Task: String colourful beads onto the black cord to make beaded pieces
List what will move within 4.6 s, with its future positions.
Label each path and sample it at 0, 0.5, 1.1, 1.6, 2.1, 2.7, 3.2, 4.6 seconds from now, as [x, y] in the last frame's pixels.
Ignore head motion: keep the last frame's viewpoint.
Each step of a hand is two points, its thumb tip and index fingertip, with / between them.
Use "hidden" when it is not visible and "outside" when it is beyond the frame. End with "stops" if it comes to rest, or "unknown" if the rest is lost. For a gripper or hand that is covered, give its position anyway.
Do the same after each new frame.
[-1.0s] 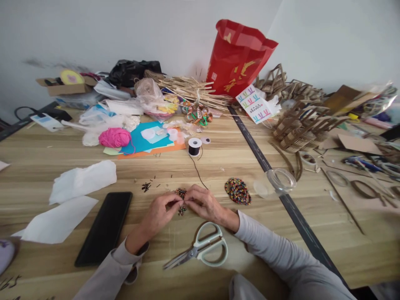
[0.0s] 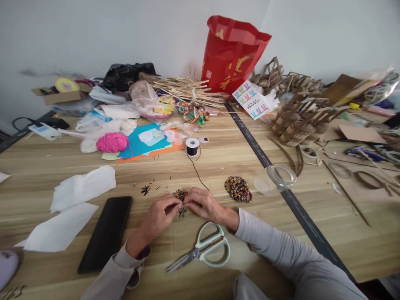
left hand: [181, 204]/[182, 209] [182, 208]/[185, 212] [184, 208]/[186, 212] [181, 201]/[180, 201] [182, 202]/[182, 200] [183, 204]/[184, 201] stops

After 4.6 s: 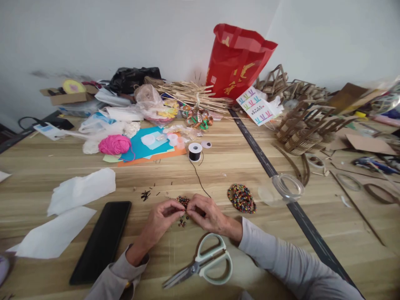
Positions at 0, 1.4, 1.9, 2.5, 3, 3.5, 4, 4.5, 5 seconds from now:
right hand: [188, 212]/[190, 215] [186, 216]/[188, 215] [185, 220]/[188, 214] [206, 194]/[209, 205] [189, 216]/[189, 204] [185, 215]/[185, 215] stops

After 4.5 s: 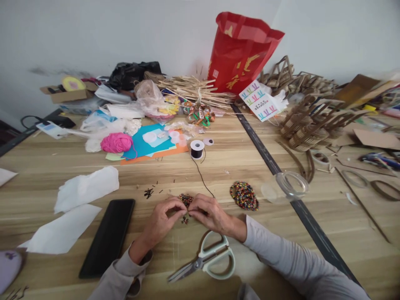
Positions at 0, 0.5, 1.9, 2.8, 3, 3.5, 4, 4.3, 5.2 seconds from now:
left hand: [186, 210]/[186, 215] [187, 211]/[186, 216] [185, 210]/[184, 214] [174, 224]/[174, 226] [180, 222]/[179, 226] [184, 214]/[184, 219] [181, 214]/[180, 217] [183, 219]/[184, 225] [184, 210]/[184, 210]
right hand: [189, 214]/[189, 215] [189, 213]/[188, 215] [190, 211]/[188, 213] [192, 208]/[193, 211] [192, 207]/[193, 211] [192, 206]/[193, 211] [192, 206]/[193, 210] [192, 206]/[193, 210] [191, 209]/[193, 213]

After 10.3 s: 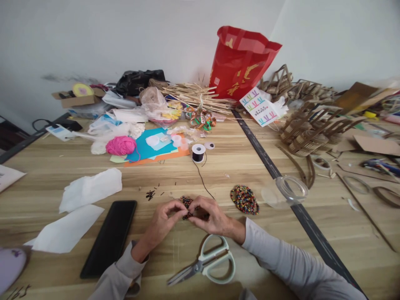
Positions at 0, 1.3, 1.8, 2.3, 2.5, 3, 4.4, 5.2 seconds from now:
right hand: [190, 218]/[191, 214] [195, 207]/[194, 208] [197, 204]/[197, 207] [196, 203]/[196, 206] [195, 205]/[195, 207] [194, 207]/[195, 210] stops

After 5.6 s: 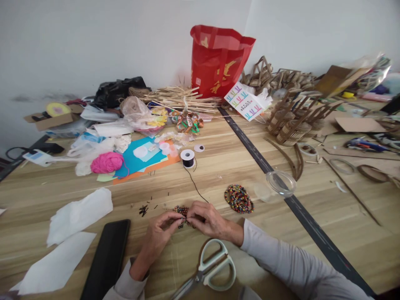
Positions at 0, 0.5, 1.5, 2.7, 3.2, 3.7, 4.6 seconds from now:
right hand: [188, 220]/[189, 223] [188, 220]/[189, 223] [187, 221]/[189, 224] [188, 220]/[189, 223] [188, 222]/[188, 223] [186, 227]/[187, 223] [186, 228]/[187, 224]

